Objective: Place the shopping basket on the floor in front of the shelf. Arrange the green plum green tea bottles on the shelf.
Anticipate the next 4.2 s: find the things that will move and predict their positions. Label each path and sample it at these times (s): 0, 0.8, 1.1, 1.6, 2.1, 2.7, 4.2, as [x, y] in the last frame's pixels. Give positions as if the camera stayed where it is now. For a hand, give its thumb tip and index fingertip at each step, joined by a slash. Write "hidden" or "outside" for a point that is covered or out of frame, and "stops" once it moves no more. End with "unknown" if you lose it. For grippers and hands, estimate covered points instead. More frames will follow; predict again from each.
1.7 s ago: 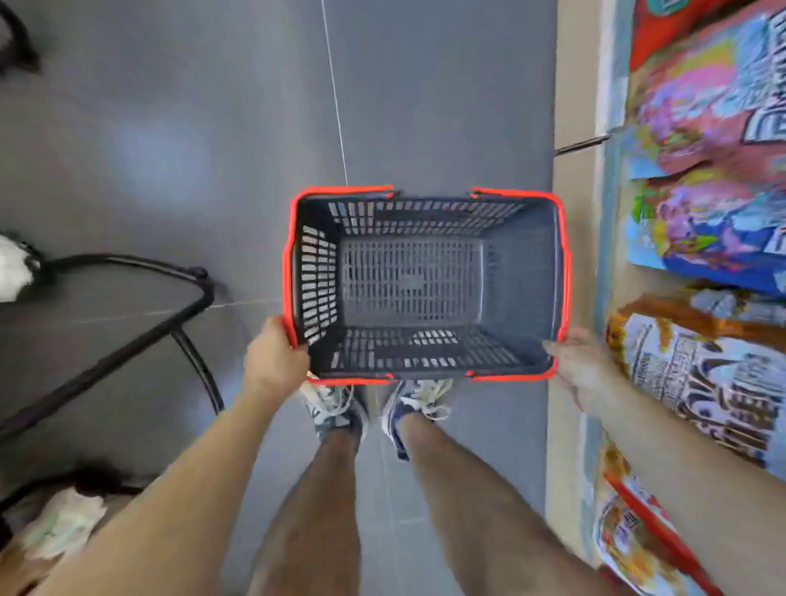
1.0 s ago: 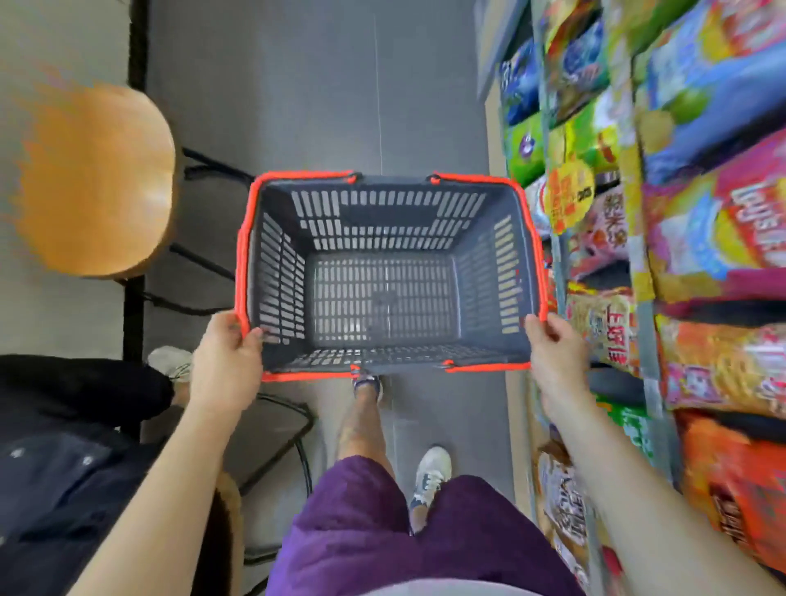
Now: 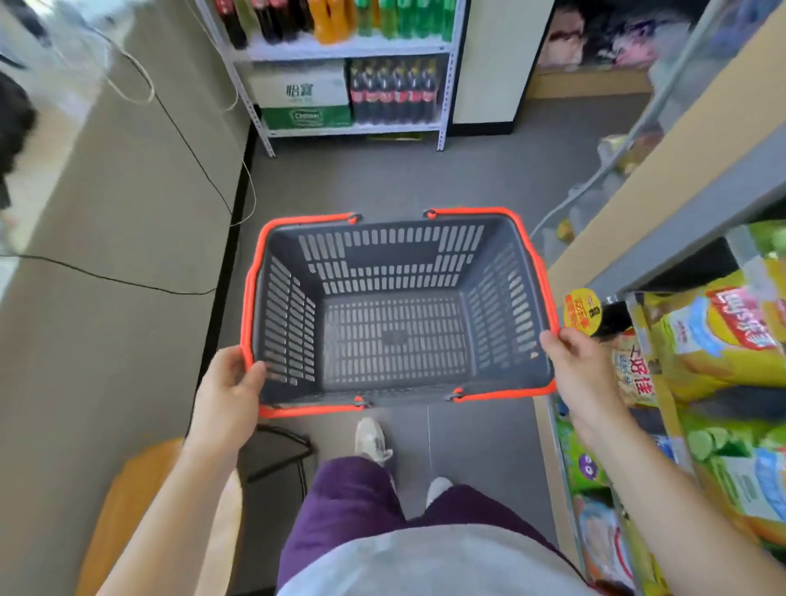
black shopping basket with red handles: [398, 313] outside outside outside [344, 67] outside outside
left hand: [255, 362]/[261, 354] [244, 91]/[248, 81] [252, 70]/[256, 60] [291, 112]/[287, 111] [309, 160]/[310, 157] [309, 114]/[313, 116] outside
right hand: [540, 333]/[534, 351] [426, 87]/[421, 87] [405, 56]/[400, 49] [388, 94]/[386, 92] [388, 146]/[389, 145] [385, 119]/[383, 117] outside

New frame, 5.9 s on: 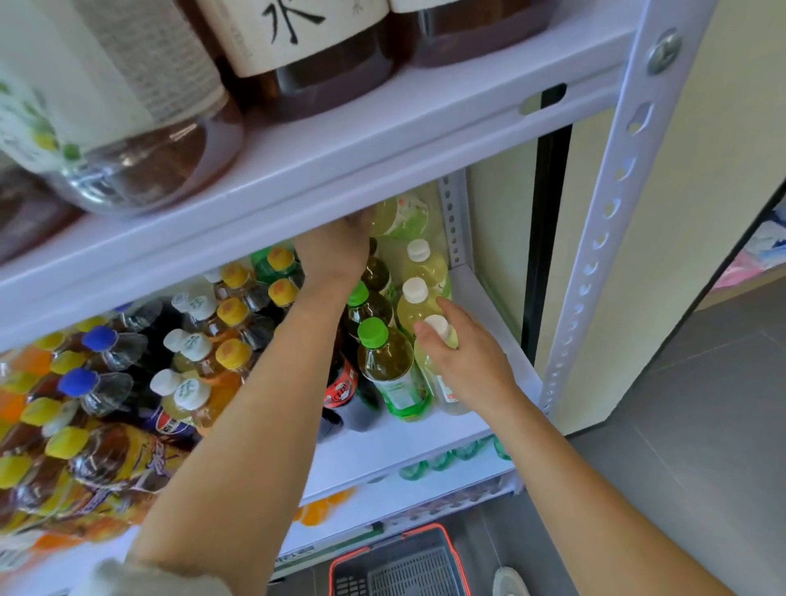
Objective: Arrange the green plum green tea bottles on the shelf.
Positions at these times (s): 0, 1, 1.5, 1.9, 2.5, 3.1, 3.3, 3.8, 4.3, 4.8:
pale green tea bottle with white cap: [395, 217] [375, 439] [425, 415] [398, 441] [431, 390] [446, 371] [439, 384] [434, 369] [438, 287] [439, 204]
left hand: [364, 190]/[353, 197] [334, 365]/[360, 332] [413, 380]/[374, 322] [368, 376]/[401, 328] [414, 359]/[387, 298] [442, 337]/[442, 301] [427, 295]/[412, 266] [390, 292]/[388, 283] [375, 241]/[367, 232] [415, 176]/[415, 175]
right hand: [417, 320]/[433, 294] [443, 533]/[450, 421] [413, 516]/[469, 412] [482, 439]/[408, 451] [454, 489]/[477, 402] [536, 411]/[446, 415] [498, 470]/[492, 396] [461, 443]/[503, 380] [492, 390]/[510, 333] [427, 375]/[433, 318]

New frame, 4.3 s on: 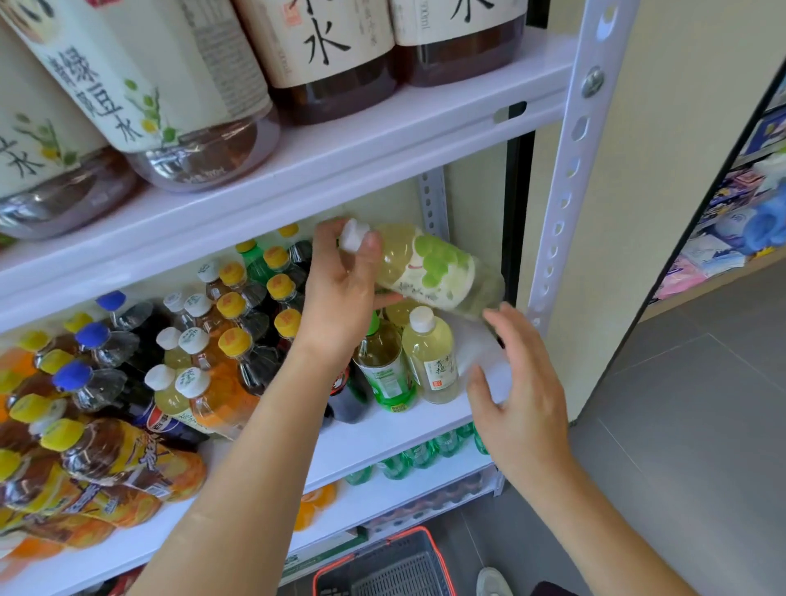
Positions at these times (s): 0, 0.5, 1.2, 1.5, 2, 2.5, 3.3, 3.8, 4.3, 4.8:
pale green tea bottle with white cap: [427, 270] [424, 205] [437, 247] [437, 247] [427, 238] stops
pale green tea bottle with white cap: [414, 268] [414, 268] [414, 268] [414, 268] [423, 271] [400, 255] [327, 378] [325, 381] [323, 379] [311, 388]
left hand: [372, 233]/[364, 226] [402, 182]/[403, 179] [433, 218]/[428, 204] [434, 216]/[430, 202] [423, 255]/[400, 247] [337, 258]/[341, 256] [325, 332]/[344, 320] [334, 328]/[334, 308] [356, 337]/[334, 313] [312, 339]/[354, 318]
right hand: [474, 364]/[488, 312] [415, 358]/[420, 307] [415, 349]/[428, 306] [414, 349]/[427, 311] [416, 349]/[438, 310] [452, 292]/[472, 271] [399, 410]/[420, 353] [399, 402]/[383, 374] [349, 468]/[383, 397] [388, 392]/[353, 400]

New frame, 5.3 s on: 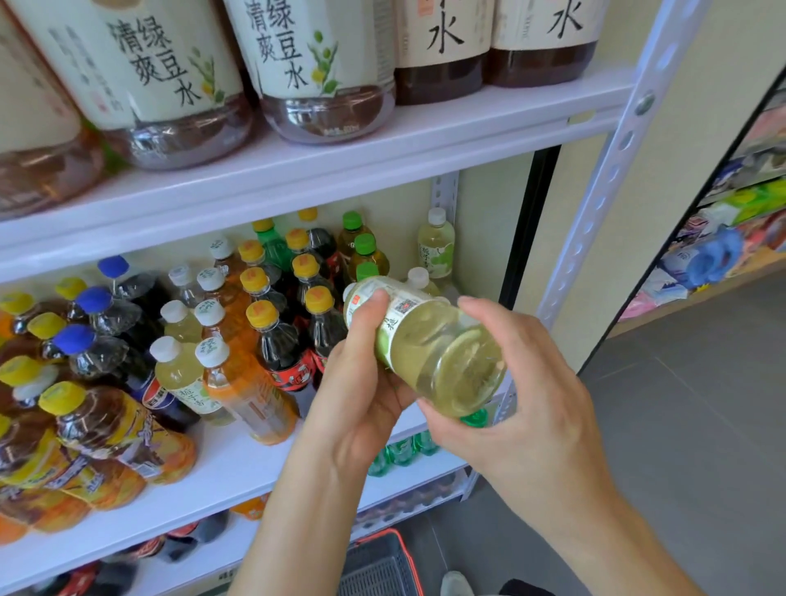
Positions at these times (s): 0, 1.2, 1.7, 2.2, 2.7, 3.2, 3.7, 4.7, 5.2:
pale green tea bottle with white cap: [420, 342] [421, 361] [451, 338] [465, 243] [463, 243] [460, 272] [451, 274] [457, 271] [458, 264]
pale green tea bottle with white cap: [450, 320] [450, 320] [450, 320] [450, 320] [450, 320] [450, 320] [451, 324] [462, 326] [530, 315]
left hand: [397, 295]/[435, 313] [385, 266]/[401, 284] [401, 262]/[379, 298] [403, 216]/[397, 232] [459, 215]/[438, 211] [470, 240]/[453, 237] [453, 243]/[439, 234] [460, 242]/[449, 236] [482, 272]/[482, 268]
right hand: [421, 403]/[458, 301] [420, 425]/[432, 363] [448, 397]/[483, 338] [461, 358]/[505, 299] [424, 339]/[441, 294] [420, 351]/[439, 303] [420, 355]/[441, 309] [426, 364]/[449, 315] [518, 338]/[509, 297]

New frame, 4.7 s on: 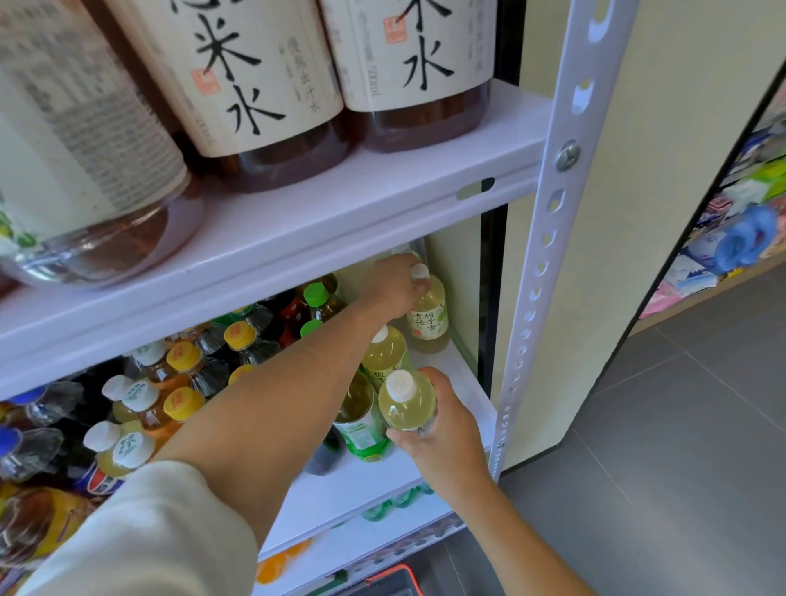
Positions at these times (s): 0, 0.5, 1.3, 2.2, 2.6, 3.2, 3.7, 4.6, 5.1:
pale green tea bottle with white cap: [408, 406] [427, 466] [311, 543] [306, 554] outside [291, 543] [294, 541] [353, 488] [415, 447]
left hand: [426, 279]/[417, 270] [409, 357]/[421, 339] [331, 537]/[341, 439] [323, 413]/[316, 391] [205, 444]/[262, 420] [193, 442]/[238, 402] [216, 429]/[238, 412] [282, 381]/[305, 383] [426, 422]/[413, 400]
right hand: [386, 432]/[409, 375] [446, 455]/[453, 376] [341, 536]/[359, 431] outside/[369, 505] [396, 509]/[324, 557] [404, 489]/[350, 506] [368, 581]/[378, 471] [442, 479]/[374, 534] [377, 477]/[408, 395]

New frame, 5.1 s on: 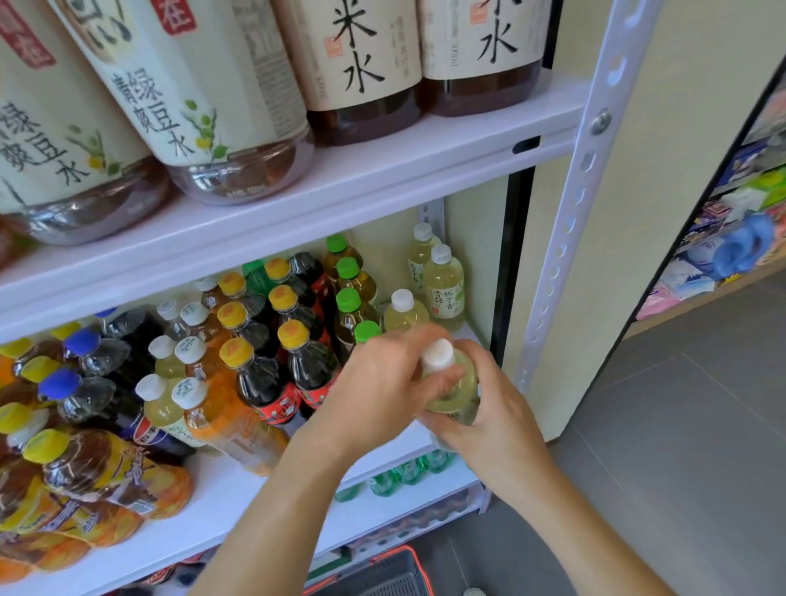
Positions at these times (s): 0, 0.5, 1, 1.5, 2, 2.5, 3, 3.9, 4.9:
pale green tea bottle with white cap: [405, 315] [415, 339] [415, 336] [428, 335] [436, 370] [422, 414] [432, 372] [241, 489] [205, 524]
pale green tea bottle with white cap: [448, 387] [468, 317] [460, 310] [466, 311] stops
left hand: [458, 365]/[446, 348] [407, 310]/[407, 302] [407, 309]/[407, 294] [437, 304]/[424, 290] [415, 275]/[418, 291] [366, 335]/[430, 312] [379, 309]/[407, 303] [186, 437]/[243, 386] [130, 459]/[204, 394]
right hand: [412, 415]/[439, 347] [442, 325]/[479, 297] [443, 323]/[475, 290] [444, 319]/[462, 294] [442, 447]/[469, 367] [463, 404]/[394, 419] [492, 405]/[466, 377] [288, 584]/[328, 472] [263, 576]/[263, 558]

